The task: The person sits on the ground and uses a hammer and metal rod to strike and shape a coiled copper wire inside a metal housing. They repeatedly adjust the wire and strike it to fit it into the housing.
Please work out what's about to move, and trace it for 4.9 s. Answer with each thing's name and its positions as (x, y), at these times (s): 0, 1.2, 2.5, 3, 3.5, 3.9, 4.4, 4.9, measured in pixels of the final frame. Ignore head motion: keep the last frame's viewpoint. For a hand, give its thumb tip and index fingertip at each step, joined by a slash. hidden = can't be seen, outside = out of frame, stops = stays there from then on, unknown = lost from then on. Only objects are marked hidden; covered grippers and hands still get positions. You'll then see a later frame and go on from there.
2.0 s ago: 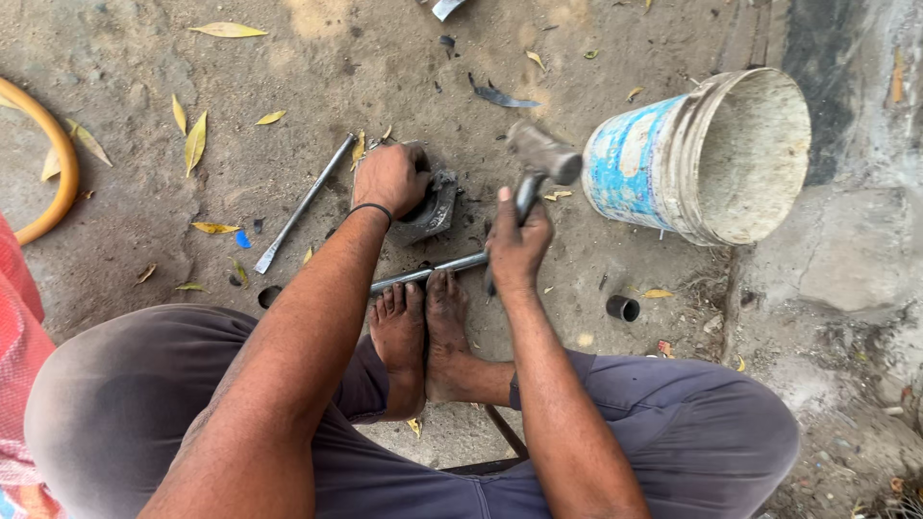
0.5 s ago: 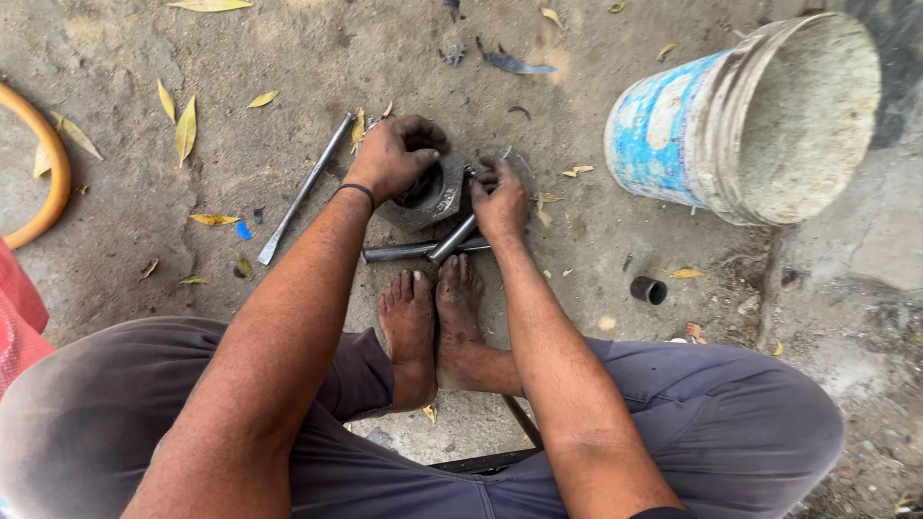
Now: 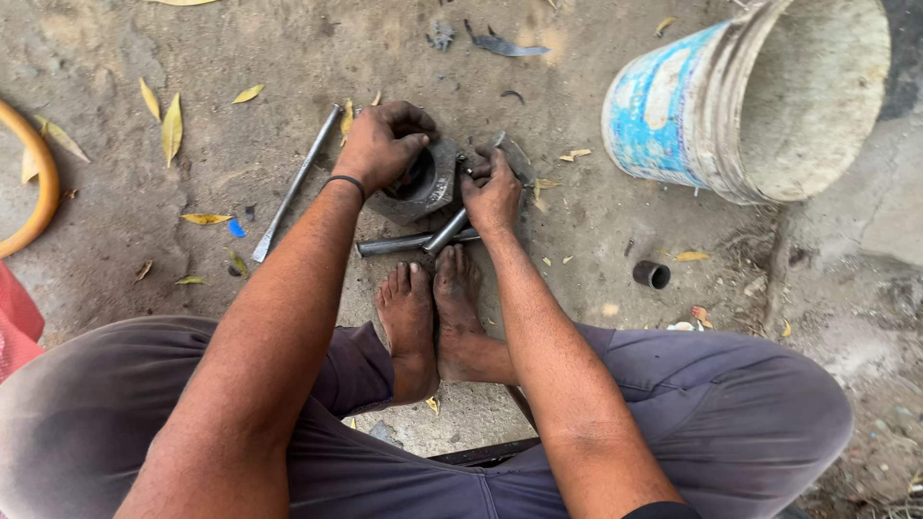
small metal core with copper wire: (464, 160) (464, 161) (464, 159) (465, 160) (465, 160) (505, 126) (580, 194) (517, 209)
left hand: (438, 131)/(444, 116) (436, 128)/(439, 118) (435, 124)/(440, 118) (433, 124)/(438, 116) (434, 121)/(439, 115) (473, 155)/(458, 139) (553, 209)/(568, 195) (517, 211)/(516, 198)
right hand: (459, 174)/(475, 138) (463, 170)/(468, 157) (459, 160)/(474, 135) (467, 162)/(475, 149) (461, 158)/(471, 139) (491, 131)/(501, 99) (573, 202)/(593, 182) (516, 227)/(529, 171)

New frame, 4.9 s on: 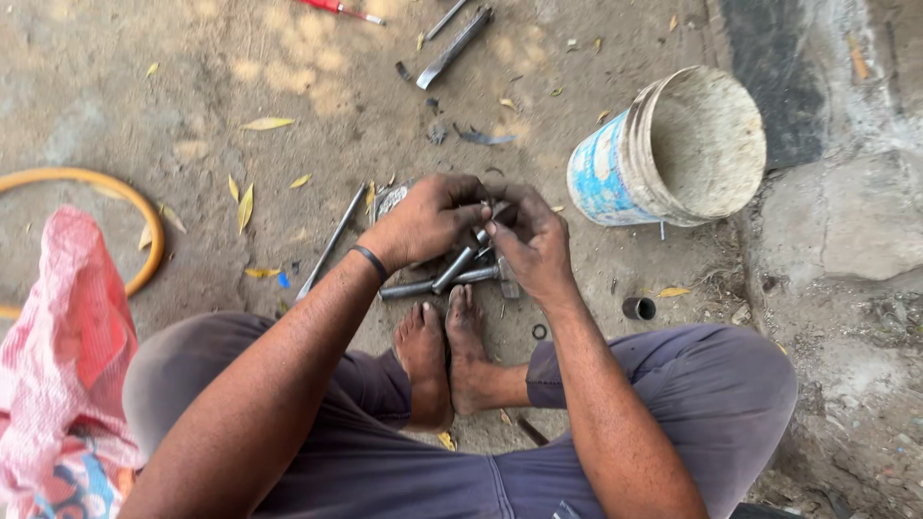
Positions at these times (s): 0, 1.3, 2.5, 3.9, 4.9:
small metal core with copper wire: (489, 211) (420, 168) (434, 198) hidden hidden
round metal motor housing: hidden hidden hidden (613, 239) (472, 250)
left hand: (489, 211)/(488, 206) (431, 172)/(420, 168) (404, 193)/(434, 206) (314, 229)/(318, 223) (472, 285)/(488, 217)
right hand: (490, 222)/(493, 182) (505, 188)/(508, 172) (603, 451)/(603, 451) (580, 231)/(587, 227) (495, 253)/(493, 251)

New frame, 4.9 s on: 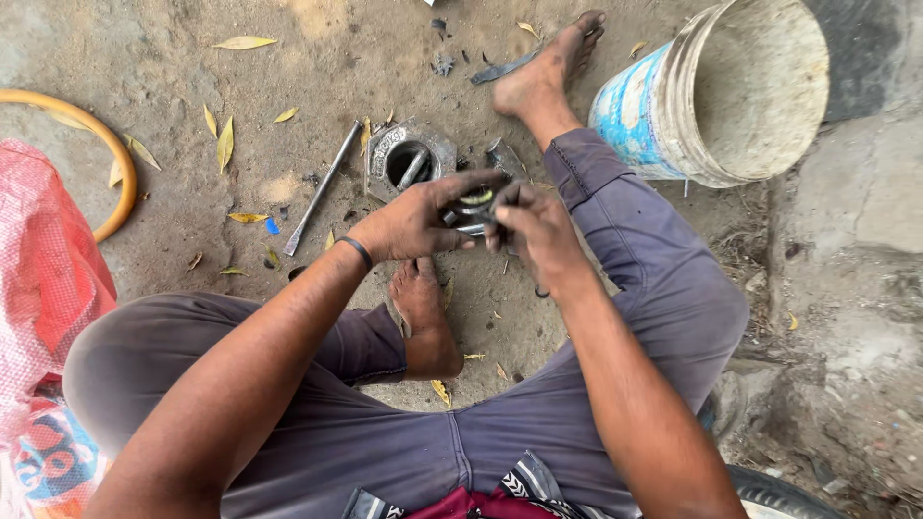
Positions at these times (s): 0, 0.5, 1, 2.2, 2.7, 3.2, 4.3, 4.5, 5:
round metal motor housing: (475, 209) (478, 209) (477, 230) (442, 176) (441, 170) (449, 186) (369, 160) (388, 160) (444, 174)
left hand: (472, 249)/(495, 173) (484, 238)/(474, 180) (480, 254)/(468, 232) (448, 188)/(444, 163) (450, 187)/(440, 144) (463, 195)/(454, 158) (384, 166)/(376, 150) (406, 164)/(398, 154) (456, 181)/(442, 152)
right hand: (500, 213)/(498, 211) (501, 195)/(486, 215) (487, 205)/(489, 233) (468, 238)/(476, 251) (469, 217)/(468, 236) (480, 162)/(463, 160) (724, 273)/(718, 273) (778, 263)/(774, 260) (623, 191)/(624, 188)

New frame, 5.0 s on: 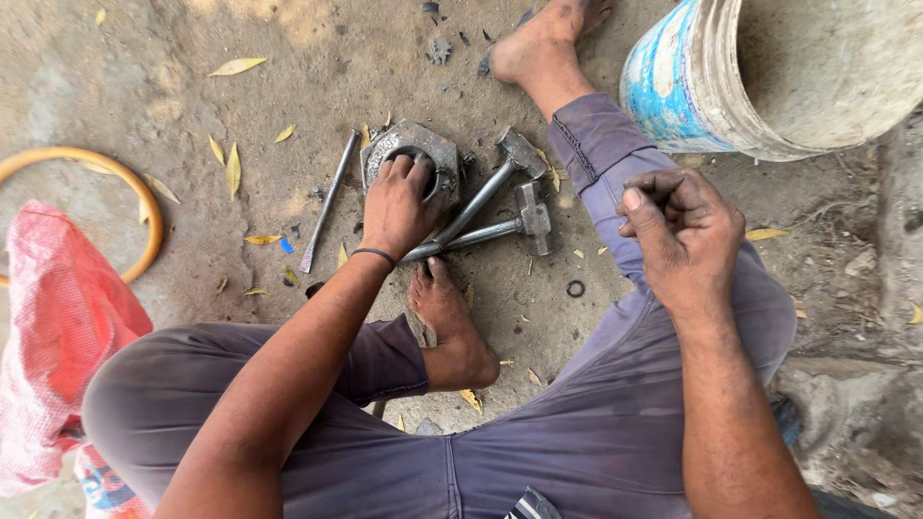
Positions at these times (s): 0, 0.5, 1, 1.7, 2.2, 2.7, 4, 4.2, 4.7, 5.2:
hexagonal iron weight: (411, 167) (411, 167) (411, 167) (408, 165) (402, 114) (405, 112) (415, 171) stops
round metal motor housing: (437, 182) (459, 189) hidden hidden hidden hidden hidden hidden hidden hidden
small clump of copper wire: hidden hidden hidden hidden (410, 175) hidden (484, 218) (476, 214) (460, 199) (477, 211)
left hand: (450, 188)/(433, 157) (478, 195)/(455, 172) (570, 235)/(592, 192) (448, 217)/(427, 196) (436, 101)/(396, 81) (437, 89)/(393, 77) (471, 215)/(480, 204) (444, 195)/(462, 191) (442, 199)/(463, 177) (465, 212)/(484, 190)
right hand: (632, 192)/(634, 187) (620, 188)/(626, 188) (574, 236)/(578, 218) (565, 245)/(575, 227) (504, 259)/(517, 222) (399, 198)/(401, 159) (499, 230)/(504, 219) (492, 228)/(492, 216) (497, 206)/(500, 194) (477, 213)/(476, 192)

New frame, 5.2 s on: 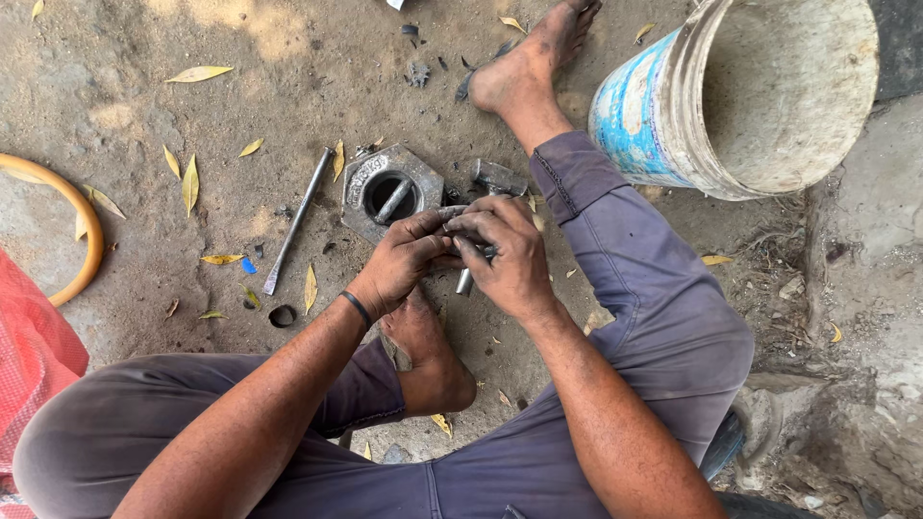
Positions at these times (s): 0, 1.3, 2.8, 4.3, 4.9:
round metal motor housing: hidden hidden (421, 224) (434, 204) (434, 203)
left hand: (446, 238)/(464, 217) (681, 294)/(707, 258) (387, 212)/(428, 220) (444, 220)/(431, 163) (443, 219)/(428, 165)
right hand: (460, 241)/(460, 221) (594, 145)/(594, 158) (510, 195)/(517, 198) (474, 242)/(506, 227) (477, 237)/(503, 229)

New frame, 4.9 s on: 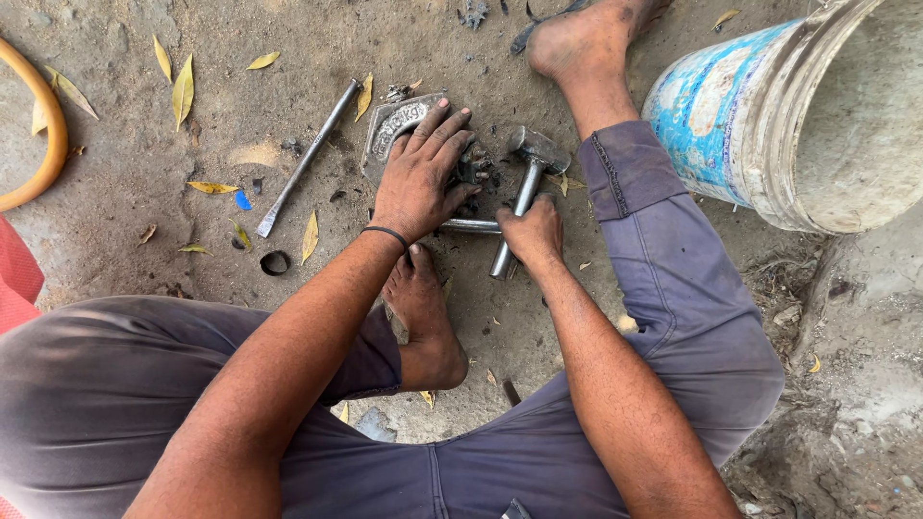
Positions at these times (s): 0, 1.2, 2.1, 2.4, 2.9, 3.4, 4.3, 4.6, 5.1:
steel-handled hammer: (528, 185) (528, 185) (528, 185) (528, 185) (528, 185) (528, 185) (528, 185) (525, 183) (555, 147)
hexagonal iron weight: (411, 144) (435, 153) (424, 154) (416, 150) stops
round metal motor housing: (470, 170) (507, 173) (511, 171) (509, 170) (512, 171) (513, 171) (459, 145) (465, 144) (463, 157)
left hand: (476, 190)/(473, 126) (451, 106)/(425, 98) (454, 113)/(426, 95) (453, 114)/(427, 94) (453, 117)/(428, 97) (453, 117)/(427, 95) (464, 161)/(457, 95) (476, 159)/(471, 91) (478, 176)/(466, 116)
right hand: (500, 212)/(527, 208) (486, 185)/(517, 148) (498, 187)/(526, 149) (497, 185)/(525, 149) (499, 184)/(527, 148) (499, 184)/(528, 145) (498, 206)/(528, 203) (499, 215)/(531, 199) (540, 176)/(542, 179)

